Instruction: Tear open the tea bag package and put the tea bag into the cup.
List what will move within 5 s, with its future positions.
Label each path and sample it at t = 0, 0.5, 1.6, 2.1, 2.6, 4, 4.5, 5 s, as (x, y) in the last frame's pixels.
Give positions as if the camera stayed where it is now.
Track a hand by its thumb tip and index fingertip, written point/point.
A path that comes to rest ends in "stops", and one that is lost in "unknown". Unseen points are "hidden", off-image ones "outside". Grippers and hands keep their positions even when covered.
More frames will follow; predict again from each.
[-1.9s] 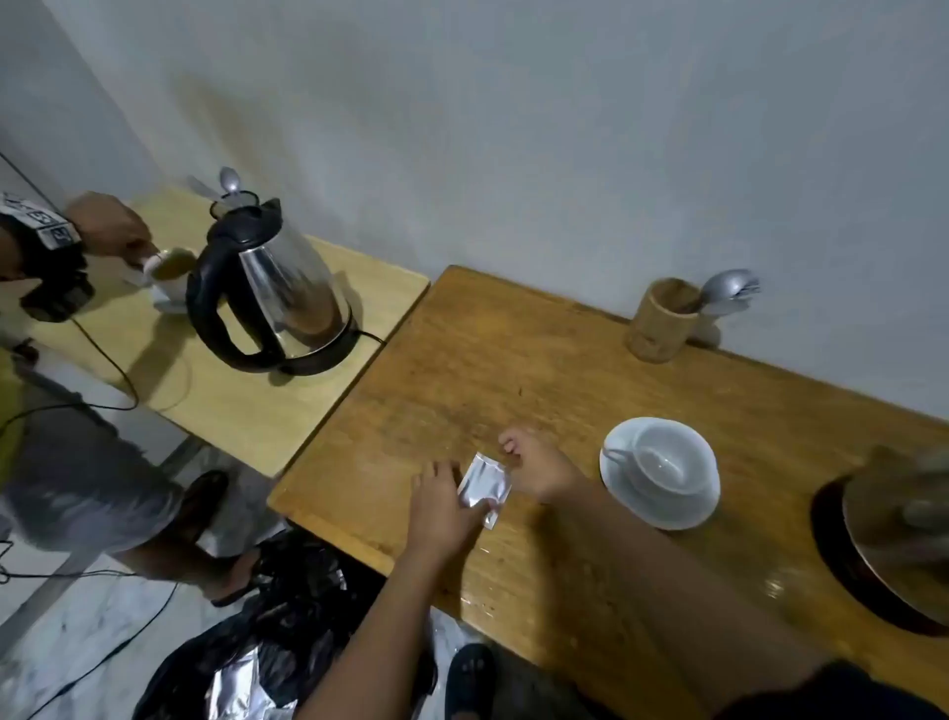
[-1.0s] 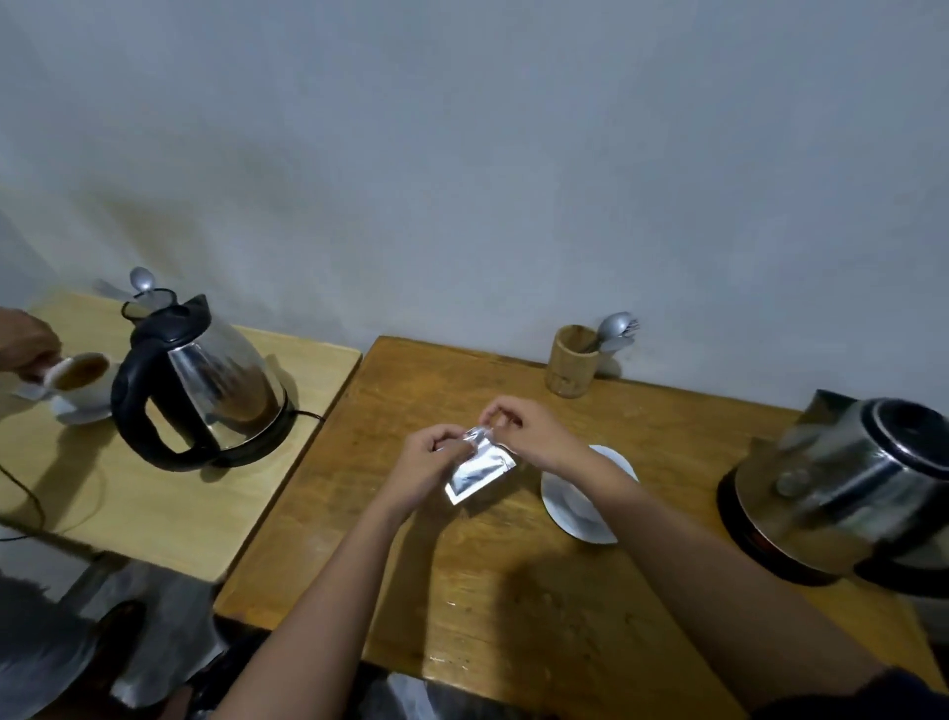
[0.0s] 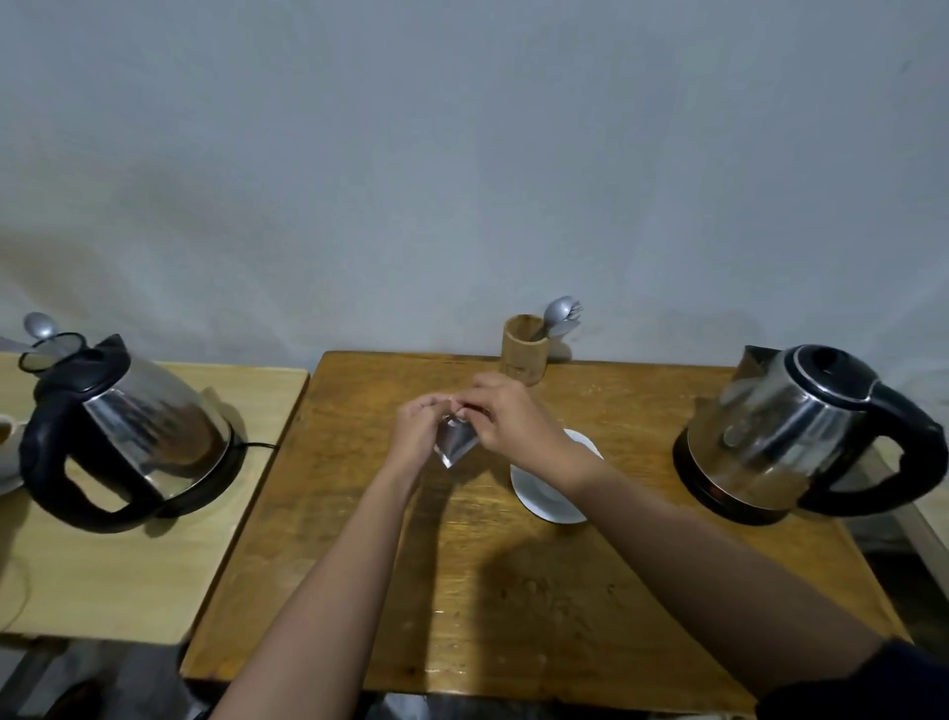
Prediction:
silver foil tea packet: (455, 439) (446, 432) (404, 437) (373, 424) (372, 432) (614, 419) (609, 434) (576, 440)
narrow silver foil strip: hidden hidden (437, 420) (439, 408) (470, 546) (464, 553) stops
left hand: (457, 405)/(466, 407) (446, 405)/(454, 406) (409, 408)/(410, 408) (371, 393)/(371, 395) (365, 406)/(367, 405) (590, 415)/(593, 411) (598, 435)/(607, 419) (570, 453)/(563, 440)
right hand: (465, 408)/(455, 411) (454, 389)/(446, 395) (447, 420)/(438, 424) (439, 402)/(436, 410) (476, 514)/(463, 523) (609, 432)/(619, 424) (609, 445)/(620, 431) (588, 439)/(581, 430)

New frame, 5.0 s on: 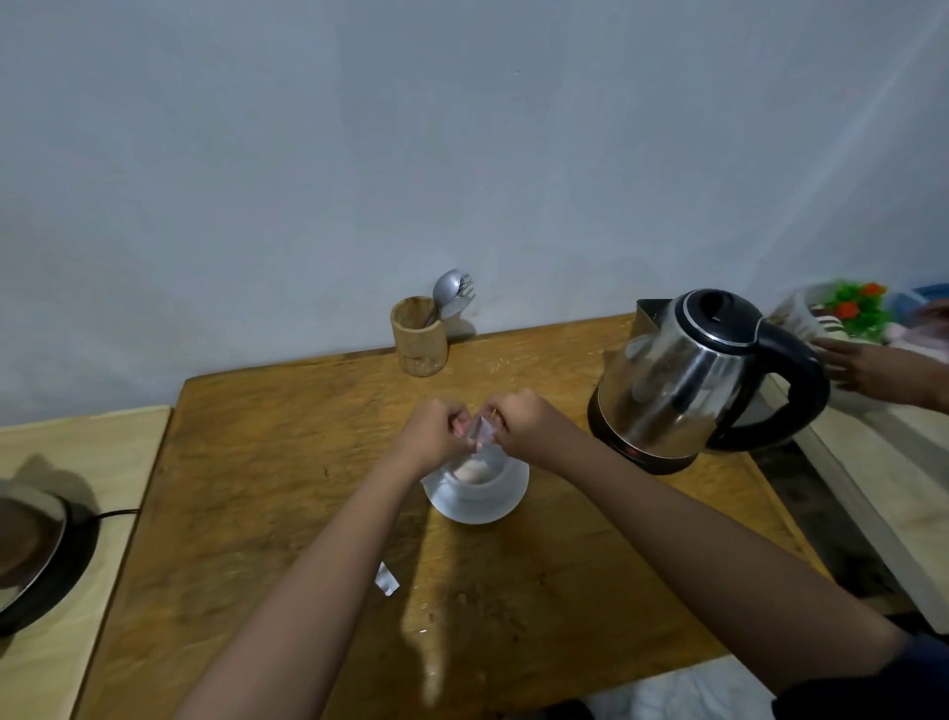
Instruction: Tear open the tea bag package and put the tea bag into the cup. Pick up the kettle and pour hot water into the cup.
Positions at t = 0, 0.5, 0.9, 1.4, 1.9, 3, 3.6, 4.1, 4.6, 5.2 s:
silver foil tea packet: (480, 436) (471, 443) (474, 441) (474, 438) (458, 432) (385, 575) (344, 578) stops
steel electric kettle with black handle: (687, 382) (687, 382) (687, 382) (687, 382) (687, 382) (687, 382) (687, 382) (687, 381) (688, 380) (640, 376)
left hand: (478, 450)/(469, 436) (461, 446)/(455, 450) (462, 437)/(463, 432) (457, 429)/(465, 423) (441, 426)/(445, 423) (353, 594)/(348, 567) (423, 463)/(430, 465) (425, 466)/(433, 466) (425, 463)/(433, 465) (436, 469)/(449, 471)
right hand: (494, 431)/(486, 422) (484, 425)/(480, 430) (493, 422)/(488, 436) (497, 428)/(498, 440) (478, 430)/(477, 441) (389, 563)/(386, 556) (793, 285)/(787, 276) unknown

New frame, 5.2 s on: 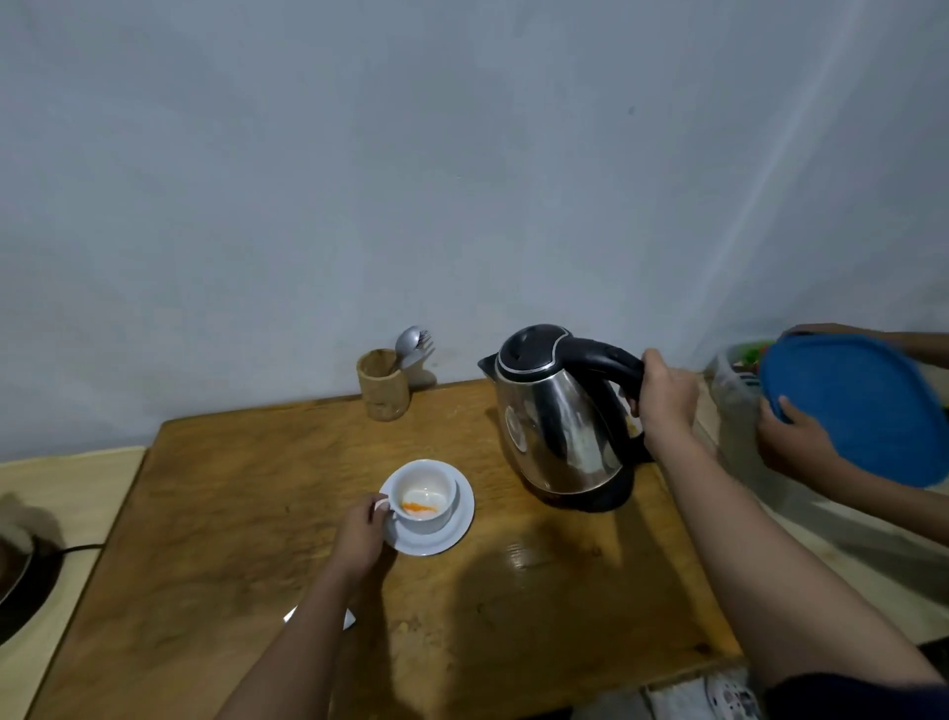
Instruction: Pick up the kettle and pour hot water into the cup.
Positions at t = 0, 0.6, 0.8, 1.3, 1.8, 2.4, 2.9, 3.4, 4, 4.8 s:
steel electric kettle with black handle: (558, 417) (531, 474) (526, 474) (512, 468) (512, 463) (525, 459) (527, 460) (523, 455) (518, 453) (524, 472)
right hand: (640, 352)/(624, 388) (557, 378)/(573, 416) (537, 379)/(555, 412) (500, 381)/(520, 410) (493, 375)/(517, 403) (514, 369)/(538, 397) (516, 368)/(538, 397) (507, 365)/(531, 394) (499, 361)/(519, 392) (513, 376)/(533, 407)

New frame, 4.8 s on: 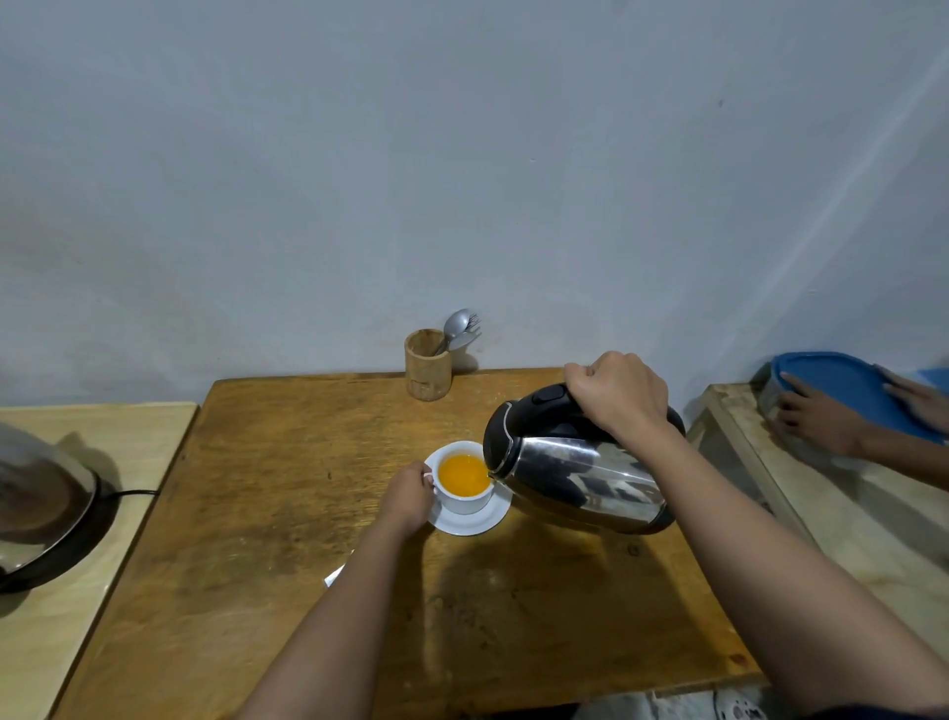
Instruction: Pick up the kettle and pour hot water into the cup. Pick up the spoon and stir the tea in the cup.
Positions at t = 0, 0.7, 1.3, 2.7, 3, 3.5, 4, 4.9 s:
steel electric kettle with black handle: (578, 463) (573, 455) (587, 459) (646, 420) (653, 429) (649, 428) (664, 428) (664, 428)
right hand: (577, 366)/(597, 399) (564, 358)/(584, 393) (669, 374)/(656, 405) (766, 410)/(747, 413) (773, 434)/(758, 437) (792, 420)/(766, 423) (605, 320)/(597, 313) (444, 345)/(451, 350)

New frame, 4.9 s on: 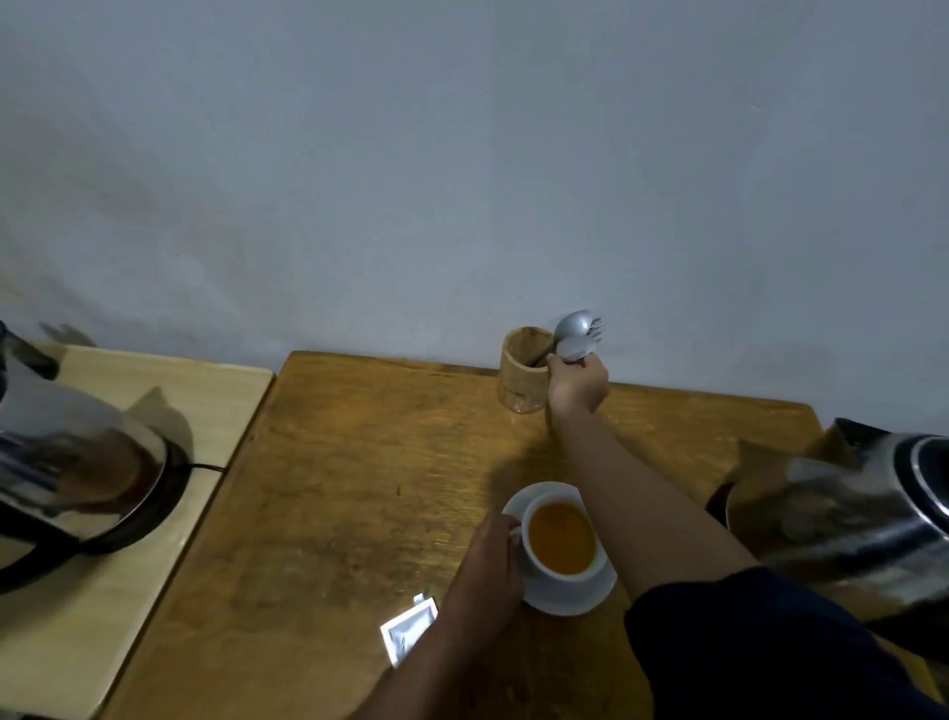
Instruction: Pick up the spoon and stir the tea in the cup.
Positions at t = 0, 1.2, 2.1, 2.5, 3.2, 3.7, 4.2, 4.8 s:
metal spoon: (559, 353) (607, 559) (591, 539) (583, 543) (577, 530) (573, 555) (573, 541) (575, 549)
right hand: (553, 355)/(560, 360) (624, 563)/(625, 558) (599, 515)/(602, 526) (590, 523)/(586, 533) (579, 516)/(571, 524) (572, 531)/(562, 536) (581, 522)/(572, 530) (584, 534)/(576, 551)

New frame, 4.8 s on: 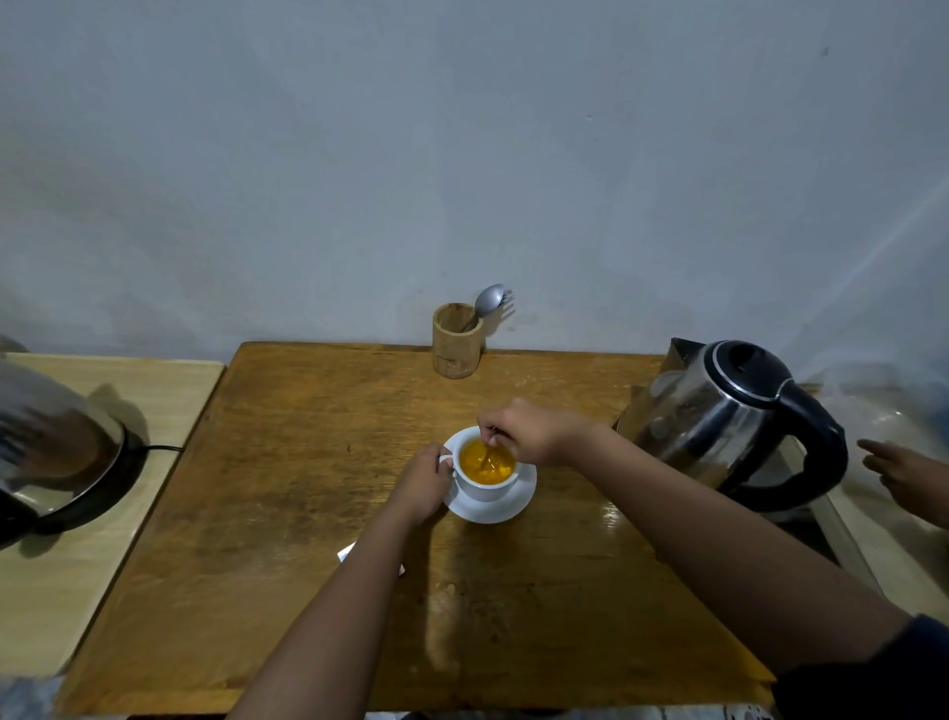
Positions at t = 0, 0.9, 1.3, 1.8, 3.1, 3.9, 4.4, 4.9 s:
metal spoon: (489, 448) (491, 449) (488, 457) (485, 445) (493, 460) (535, 418) (582, 424) (574, 497)
right hand: (496, 438)/(490, 450) (494, 410)/(495, 421) (489, 419)/(487, 429) (485, 422)/(481, 424) (495, 448)/(494, 456) (568, 404)/(563, 409) (627, 445)/(624, 434) (583, 528)/(583, 528)

